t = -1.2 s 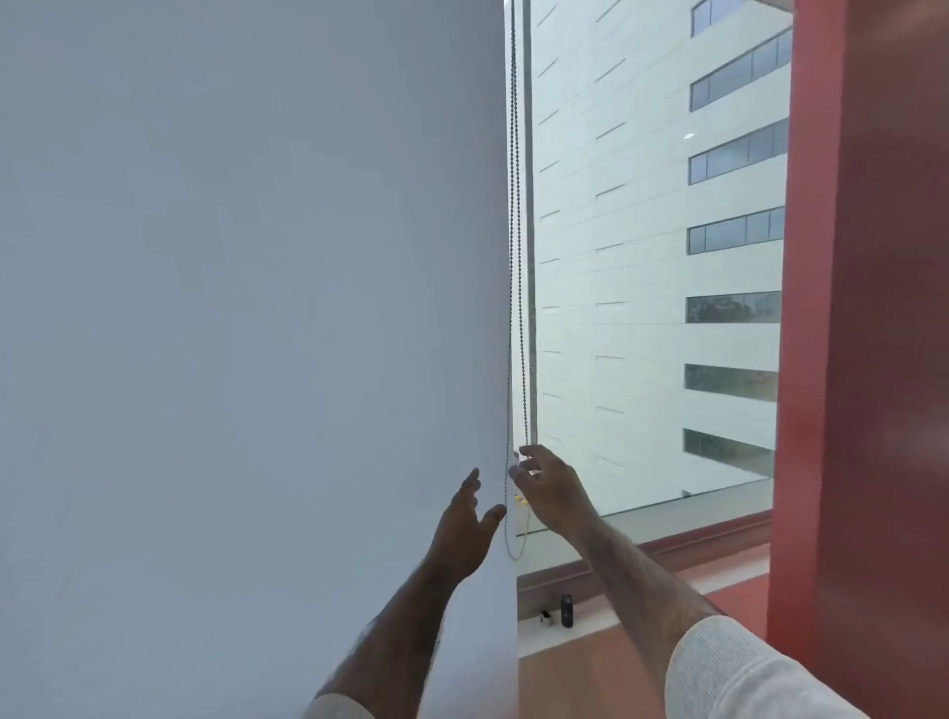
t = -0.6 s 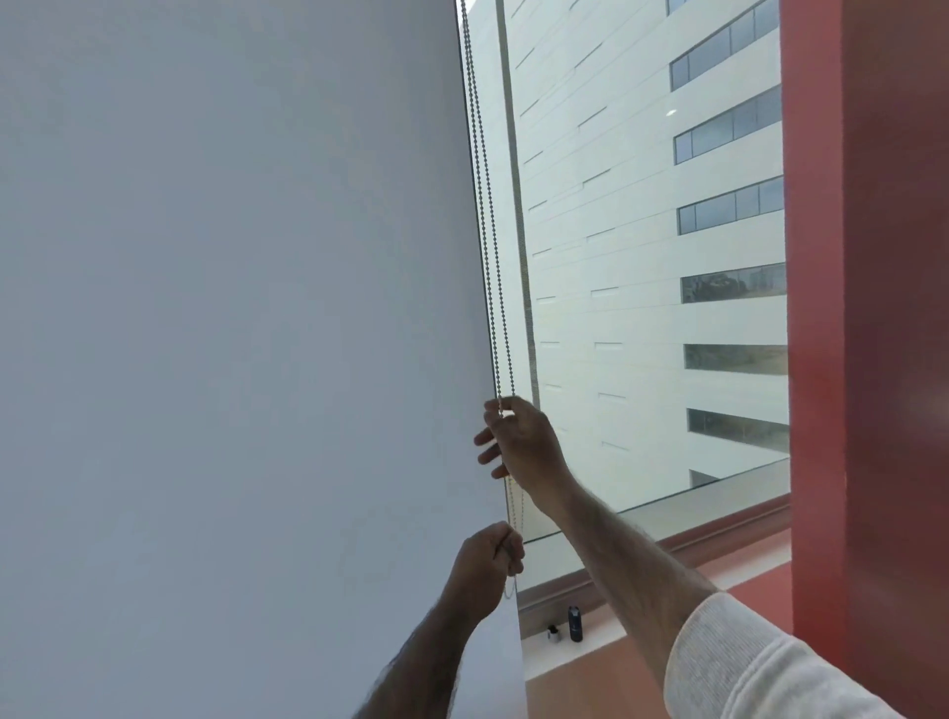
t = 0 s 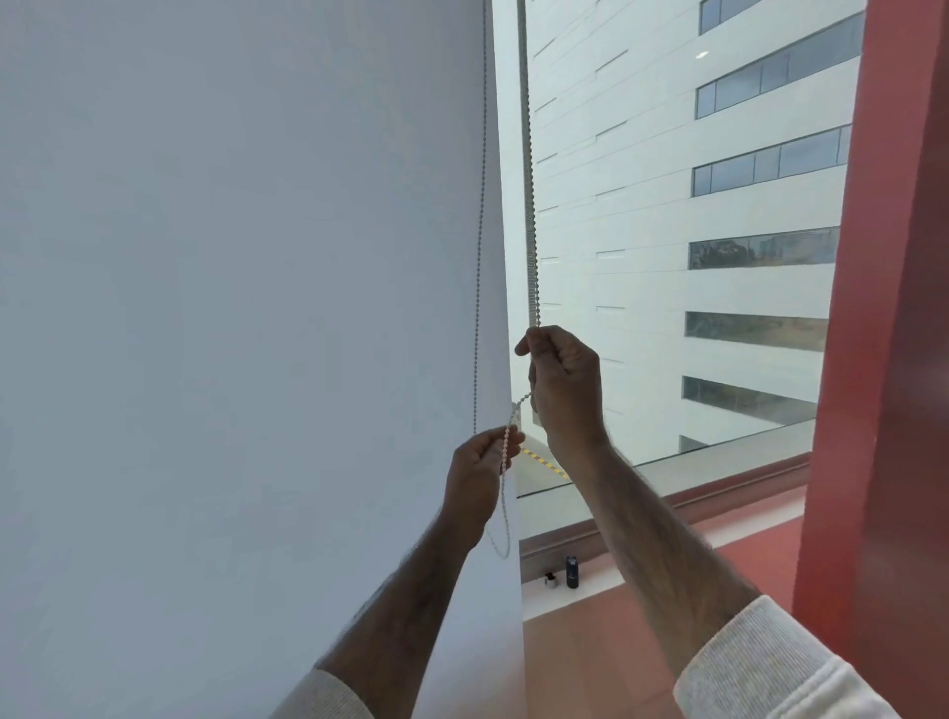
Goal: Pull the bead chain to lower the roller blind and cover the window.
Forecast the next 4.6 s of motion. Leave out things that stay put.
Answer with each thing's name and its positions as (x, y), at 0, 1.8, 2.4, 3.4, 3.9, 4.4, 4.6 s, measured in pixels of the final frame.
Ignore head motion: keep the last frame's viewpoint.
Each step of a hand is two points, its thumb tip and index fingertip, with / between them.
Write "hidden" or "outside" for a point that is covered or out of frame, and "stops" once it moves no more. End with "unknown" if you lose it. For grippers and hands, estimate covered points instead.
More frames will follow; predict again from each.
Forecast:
white bead chain: (535, 304) (559, 260) (550, 245) (535, 270) (519, 281) (508, 296) (507, 302)
grey roller blind: (255, 356) (255, 356) (255, 356) (255, 356) (267, 318) (276, 342) (275, 348)
left hand: (497, 444)/(519, 433) (558, 433)/(567, 421) (534, 415)/(557, 434) (493, 395)/(520, 399) (476, 356)/(477, 347) (506, 323)/(530, 333) (504, 337)/(526, 351)
right hand: (536, 336)/(521, 357) (521, 336)/(519, 337) (562, 291)/(525, 312) (542, 349)/(527, 363) (526, 488)/(518, 500) (512, 502)/(498, 501) (541, 404)/(515, 412)

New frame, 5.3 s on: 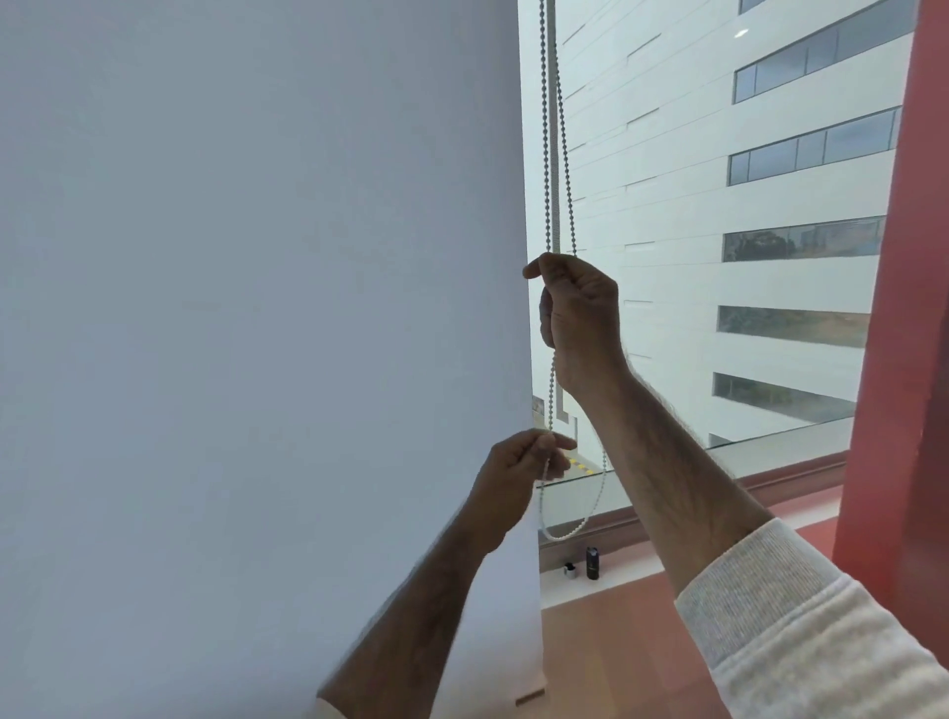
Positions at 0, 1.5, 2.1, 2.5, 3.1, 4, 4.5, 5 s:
white bead chain: (550, 282) (541, 276) (548, 283) (540, 263) (531, 251) (528, 275) (526, 260) (541, 261)
grey roller blind: (267, 353) (259, 296) (271, 276) (253, 240) (221, 199) (260, 150) (294, 111) (278, 38)
left hand: (539, 433)/(562, 441) (534, 488)/(554, 502) (499, 361)/(527, 353) (527, 281)/(556, 281) (529, 430)/(546, 444) (497, 298)/(529, 299) (523, 248)/(549, 253) (544, 463)/(563, 478)
right hand: (547, 265)/(528, 276) (537, 244)/(516, 262) (548, 368)/(531, 387) (531, 498)/(521, 520) (561, 284)/(536, 295) (523, 401)/(511, 419) (512, 460)/(493, 483) (549, 250)/(522, 266)

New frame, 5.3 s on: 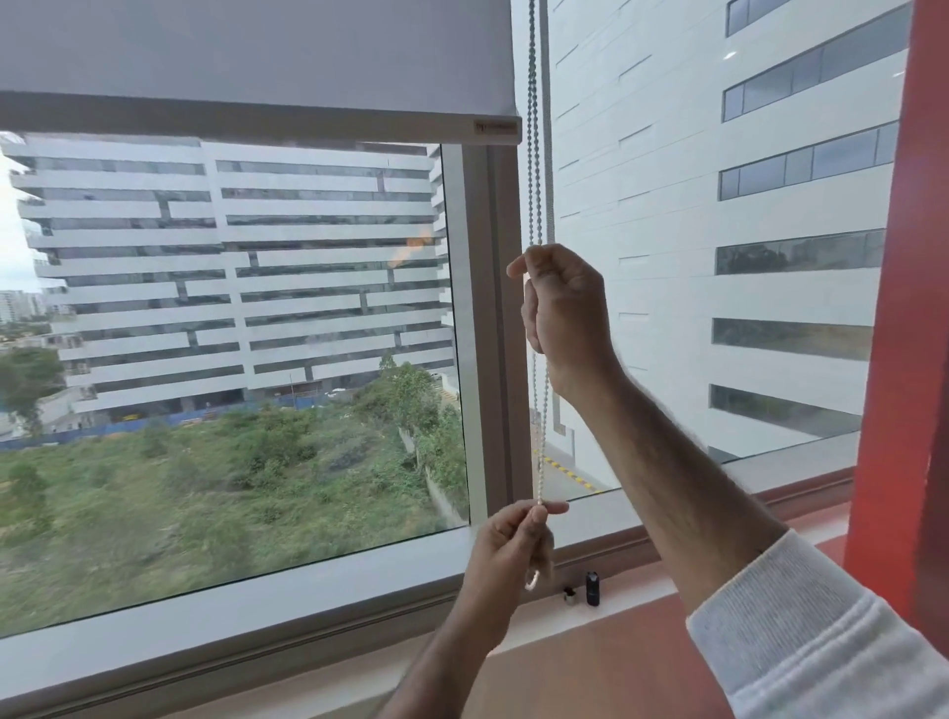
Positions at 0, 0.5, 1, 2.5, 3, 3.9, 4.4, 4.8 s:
white bead chain: (535, 289) (530, 290) (493, 265) (522, 307) (515, 290) (533, 303) stops
grey roller blind: (258, 70) (392, 9) hidden hidden hidden hidden hidden hidden
left hand: (544, 508)/(566, 514) (507, 322)/(534, 314) (493, 279)/(519, 268) (507, 324)/(534, 319) (509, 322)/(532, 334) (530, 489)/(557, 488) (521, 325)/(554, 318) (531, 308)/(556, 300)
right hand: (533, 253)/(515, 276) (527, 462)/(512, 488) (527, 495)/(508, 533) (523, 479)/(512, 511) (552, 427)/(519, 450) (529, 267)/(507, 283) (531, 441)/(513, 459) (533, 508)/(518, 530)

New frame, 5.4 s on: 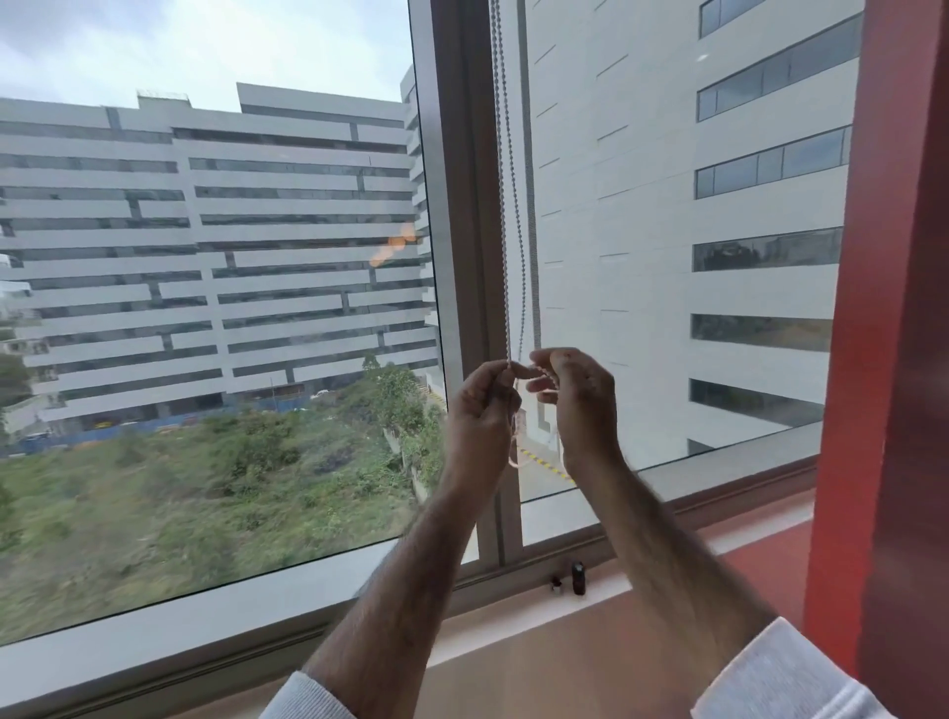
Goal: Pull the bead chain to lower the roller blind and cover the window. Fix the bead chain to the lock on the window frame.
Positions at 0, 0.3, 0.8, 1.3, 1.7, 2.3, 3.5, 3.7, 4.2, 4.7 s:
white bead chain: (507, 267) (509, 277) (513, 278) (509, 280) (495, 281) (496, 260) (506, 344) (502, 356) (501, 355) (503, 377)
left hand: (506, 378)/(527, 378) (513, 469)/(533, 473) (506, 432)/(534, 430) (507, 301)/(534, 297) (497, 309)/(522, 313) (497, 324)/(522, 325) (509, 533)/(518, 529) (507, 520)/(512, 514) (505, 547)/(509, 554) (504, 528)/(503, 530)
right hand: (555, 365)/(528, 363) (518, 302)/(493, 309) (514, 326)/(499, 340) (515, 424)/(503, 439) (505, 432)/(492, 447) (506, 436)/(492, 454) (511, 557)/(501, 558) (511, 556)/(502, 554) (546, 555)/(543, 547) (571, 590)/(565, 596)

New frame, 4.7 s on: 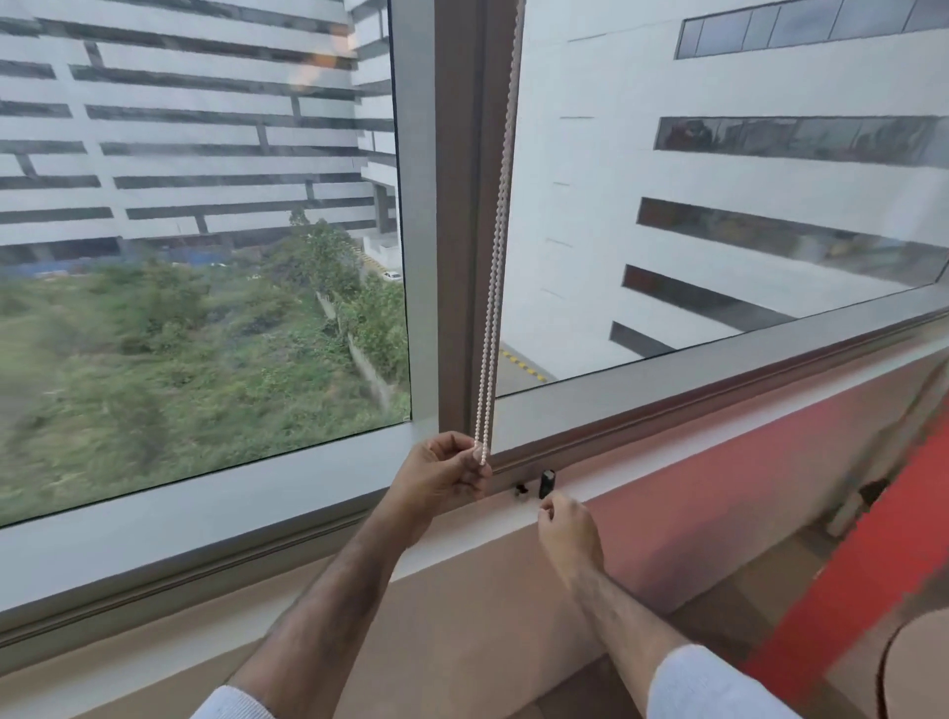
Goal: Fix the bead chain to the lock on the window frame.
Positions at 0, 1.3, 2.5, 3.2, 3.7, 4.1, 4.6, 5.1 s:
white bead chain: (498, 245) (484, 273) (477, 242) (500, 239) (489, 241) (475, 258) (468, 264) (458, 260)
small silver and black lock cap: (520, 491) (504, 492) (481, 443) (487, 448) (487, 458) (473, 461) (479, 467) (470, 465)
left hand: (485, 452)/(483, 455) (486, 449)/(493, 450) (480, 450)/(479, 438) (487, 458)/(496, 438) (481, 462)/(491, 453) (466, 464)/(476, 455) (483, 468)/(477, 463) (474, 467)/(470, 465)
right hand: (549, 508)/(540, 513) (499, 493)/(502, 491) (478, 452)/(486, 440) (483, 459)/(493, 443) (498, 463)/(499, 451) (576, 493)/(573, 488) (543, 484)/(554, 478) (530, 485)/(537, 481)

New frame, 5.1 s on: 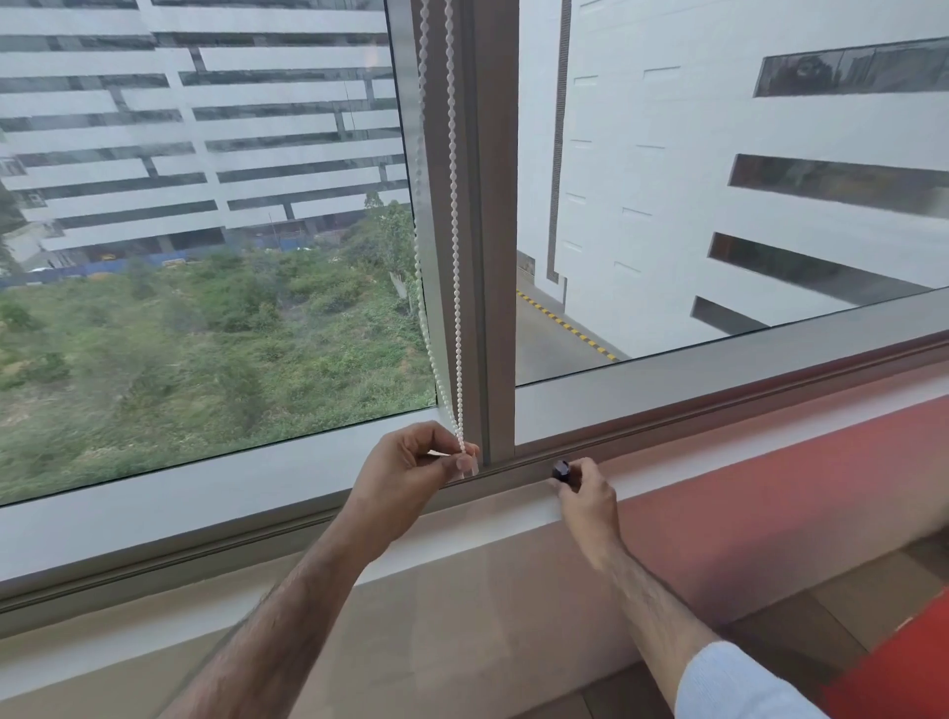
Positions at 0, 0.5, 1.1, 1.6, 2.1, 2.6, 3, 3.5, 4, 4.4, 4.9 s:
white bead chain: (454, 237) (467, 247) (475, 244) (479, 243) (494, 248) (515, 243) (492, 242) (504, 231) (513, 235) (507, 233) (509, 244)
small silver and black lock cap: (466, 464) (473, 456) (483, 453) (486, 456) (491, 466) (504, 483) (492, 477) (497, 472) (501, 473) (497, 471) (496, 461)
black cylindrical lock body: (566, 474) (498, 491) (498, 487) (501, 490) (504, 498) (510, 515) (508, 512) (497, 509) (508, 503) (509, 501) (504, 493)
left hand: (472, 466)/(464, 464) (477, 457)/(471, 456) (487, 451)/(478, 453) (485, 454)/(476, 438) (498, 460)/(498, 450) (509, 478)/(511, 467) (494, 468)/(500, 471) (499, 459)/(507, 471) (516, 478)/(520, 483) (513, 487)/(516, 473) (509, 477)/(515, 467)
right hand: (554, 482)/(563, 478) (484, 502)/(489, 479) (486, 492)/(488, 475) (484, 491)/(489, 478) (486, 495)/(490, 493) (490, 507)/(491, 504) (484, 514)/(491, 498) (486, 506)/(482, 510) (494, 508)/(480, 500) (485, 501)/(480, 492) (484, 492)/(483, 467)

